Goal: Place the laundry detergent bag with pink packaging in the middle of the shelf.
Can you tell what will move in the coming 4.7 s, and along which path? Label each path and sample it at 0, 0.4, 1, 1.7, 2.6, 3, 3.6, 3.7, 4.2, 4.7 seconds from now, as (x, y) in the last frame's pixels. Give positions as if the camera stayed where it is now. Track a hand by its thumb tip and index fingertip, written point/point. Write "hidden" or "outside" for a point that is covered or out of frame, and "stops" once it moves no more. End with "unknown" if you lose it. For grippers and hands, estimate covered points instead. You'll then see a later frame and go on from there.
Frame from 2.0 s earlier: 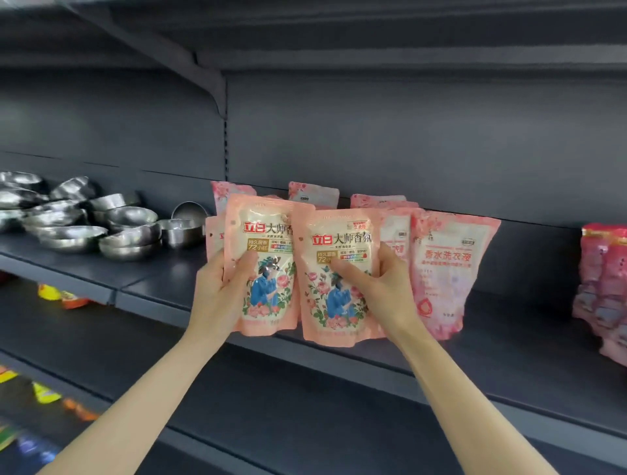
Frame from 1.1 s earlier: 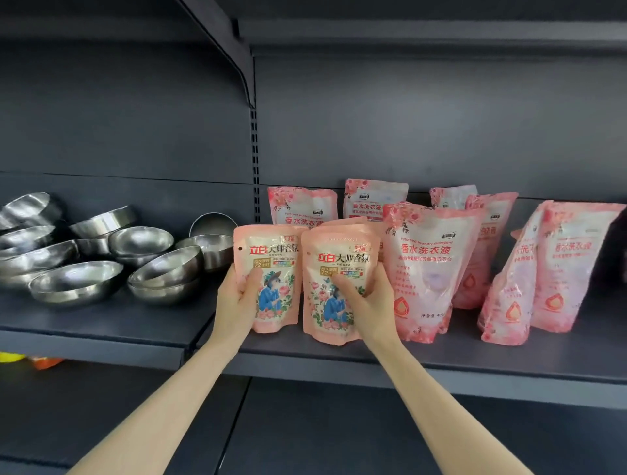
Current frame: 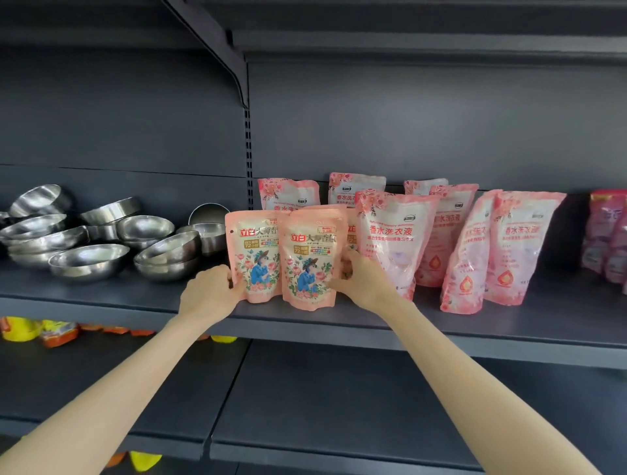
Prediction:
small peach detergent pouch: (254, 257) (240, 252) stops
pink floral detergent bag: (469, 255) (469, 255) (474, 254) (486, 248) (500, 227) (490, 223) (490, 224) (492, 224) (488, 223) (486, 222)
pink floral detergent bag: (518, 247) (518, 247) (518, 247) (535, 248) (558, 230) (549, 226) (551, 225) (552, 224) (547, 224) (544, 224)
left hand: (244, 276)/(233, 280) (362, 282)/(350, 270) (501, 280)/(457, 248) (506, 273)/(493, 249) (508, 244)/(481, 228) (495, 239)/(467, 226) (497, 251)/(465, 226) (498, 250)/(465, 225) (493, 250)/(459, 224) (489, 249)/(453, 223)
right hand: (326, 278)/(337, 260) (438, 283)/(436, 264) (547, 274)/(545, 251) (536, 272)/(536, 251) (551, 248)/(568, 238) (544, 242)/(564, 236) (543, 253)/(563, 234) (543, 251)/(563, 233) (542, 252)/(557, 234) (539, 251)/(555, 233)

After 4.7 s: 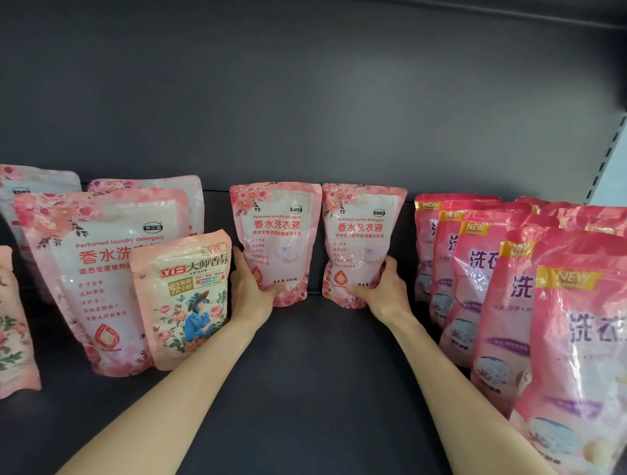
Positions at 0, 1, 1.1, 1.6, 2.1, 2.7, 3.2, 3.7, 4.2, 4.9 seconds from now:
small peach detergent pouch: (183, 299) (183, 299) (183, 299) (183, 317) (70, 374) outside outside outside outside outside
left hand: (284, 284)/(236, 244) (273, 304)/(267, 295) (239, 311)/(226, 307) (160, 324)/(154, 315) (38, 368)/(60, 362) outside outside outside outside outside
right hand: (348, 285)/(377, 256) (326, 297)/(331, 274) (293, 299)/(299, 272) (195, 317)/(208, 288) (97, 361)/(107, 328) outside outside outside outside outside

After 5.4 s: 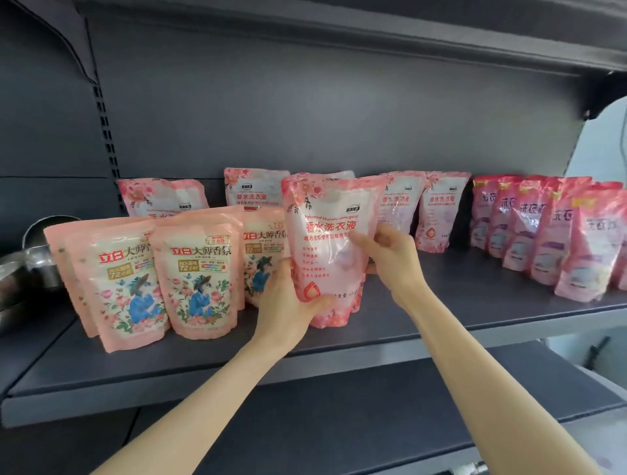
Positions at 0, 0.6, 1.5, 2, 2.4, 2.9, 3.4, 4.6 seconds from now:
pink floral detergent bag: (329, 250) (450, 232) (455, 218) (458, 218) (466, 218) (470, 212) stops
pink floral detergent bag: (358, 225) (358, 225) (358, 225) (358, 225) (358, 225) (358, 225) (357, 231) (411, 216)
left hand: (335, 294)/(304, 259) (457, 258)/(428, 236) (451, 243)/(438, 231) (454, 243)/(437, 229) (446, 247)/(433, 237) (384, 249)/(371, 237) (357, 266)/(327, 246) (398, 242)/(381, 227)
right hand: (351, 231)/(355, 242) (475, 210)/(468, 215) (464, 204)/(466, 206) (466, 206)/(470, 206) (474, 228)/(475, 216) (416, 231)/(410, 219) (368, 236)/(371, 226) (412, 225)/(420, 210)

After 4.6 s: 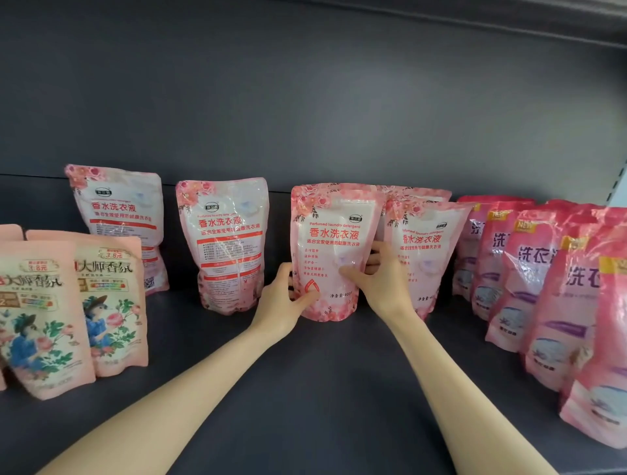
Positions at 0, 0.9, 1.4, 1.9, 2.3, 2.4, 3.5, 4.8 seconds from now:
pink floral detergent bag: (225, 245) (228, 245) (265, 262) (271, 274) (351, 287) (379, 285) (427, 284) (436, 271)
left hand: (319, 289)/(301, 263) (238, 290)/(188, 254) (225, 277)/(250, 294) (267, 315)/(250, 283) (336, 335)/(334, 307) (364, 334)/(360, 307) (460, 239)/(441, 222) (312, 304)/(299, 261)
right hand: (342, 265)/(361, 243) (271, 294)/(270, 277) (245, 282)/(260, 270) (268, 296)/(269, 280) (357, 304)/(361, 284) (387, 306)/(390, 287) (438, 338)/(454, 297) (375, 318)/(368, 284)

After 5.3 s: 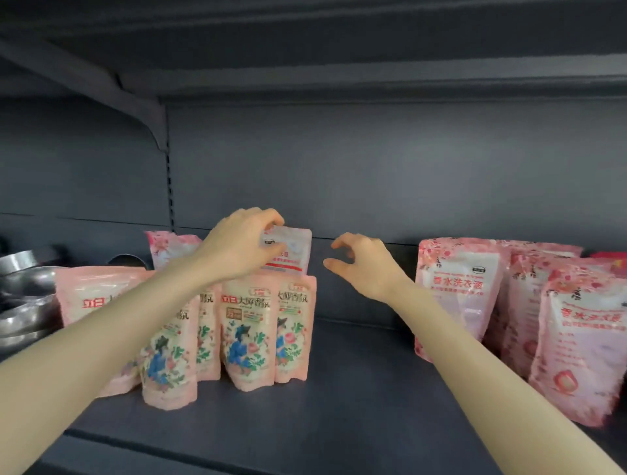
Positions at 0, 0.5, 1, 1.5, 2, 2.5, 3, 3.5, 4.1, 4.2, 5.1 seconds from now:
pink floral detergent bag: (286, 253) (275, 256) (296, 246) (365, 245) (472, 341) (475, 341) (461, 343) (456, 342) (455, 325) (453, 323) (454, 320)
left hand: (283, 243)/(282, 221) (263, 230)/(270, 213) (281, 225)/(276, 217) (355, 197)/(339, 192) (462, 271)/(442, 271) (520, 392)/(429, 307) (503, 404)/(461, 330) (493, 411)/(472, 351) (461, 385)/(442, 349) (461, 381)/(442, 346) (464, 380)/(436, 344)
right hand: (325, 257)/(331, 242) (290, 236)/(306, 221) (307, 210)/(309, 213) (388, 192)/(393, 192) (507, 282)/(527, 295) (510, 314)/(498, 316) (501, 373)/(479, 345) (470, 368)/(473, 323) (474, 366)/(484, 343) (474, 363)/(484, 341) (483, 364)/(495, 345)

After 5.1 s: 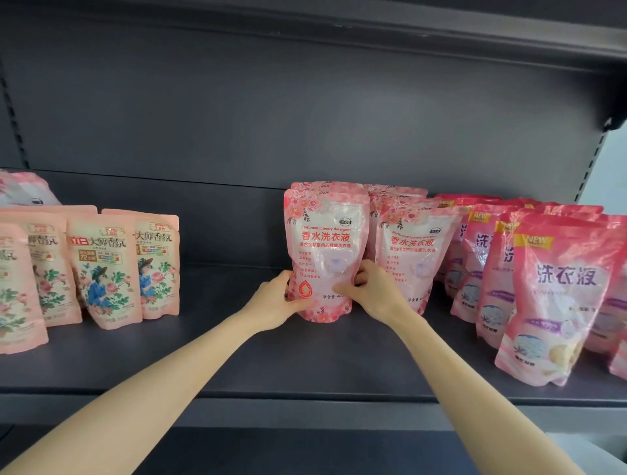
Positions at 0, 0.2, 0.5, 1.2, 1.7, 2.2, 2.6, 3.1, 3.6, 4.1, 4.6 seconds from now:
pink floral detergent bag: (25, 190) (25, 190) (25, 190) (65, 203) (92, 212) (103, 203) (85, 158) (86, 75) (273, 188) (393, 270) (401, 283)
left hand: (317, 299)/(304, 275) (312, 302)/(301, 288) (289, 305)/(288, 280) (32, 179)/(42, 150) outside/(3, 160) (3, 174)/(7, 133) outside outside (186, 195)/(196, 135) (395, 281)/(393, 250) (431, 297)/(420, 270)
right hand: (333, 285)/(348, 270) (343, 293)/(354, 281) (340, 297)/(346, 276) (89, 183)/(109, 166) (9, 185)/(46, 176) (30, 147)/(36, 151) (7, 104)/(21, 104) outside (215, 236)/(219, 213) (401, 309)/(401, 283) (437, 330)/(441, 299)

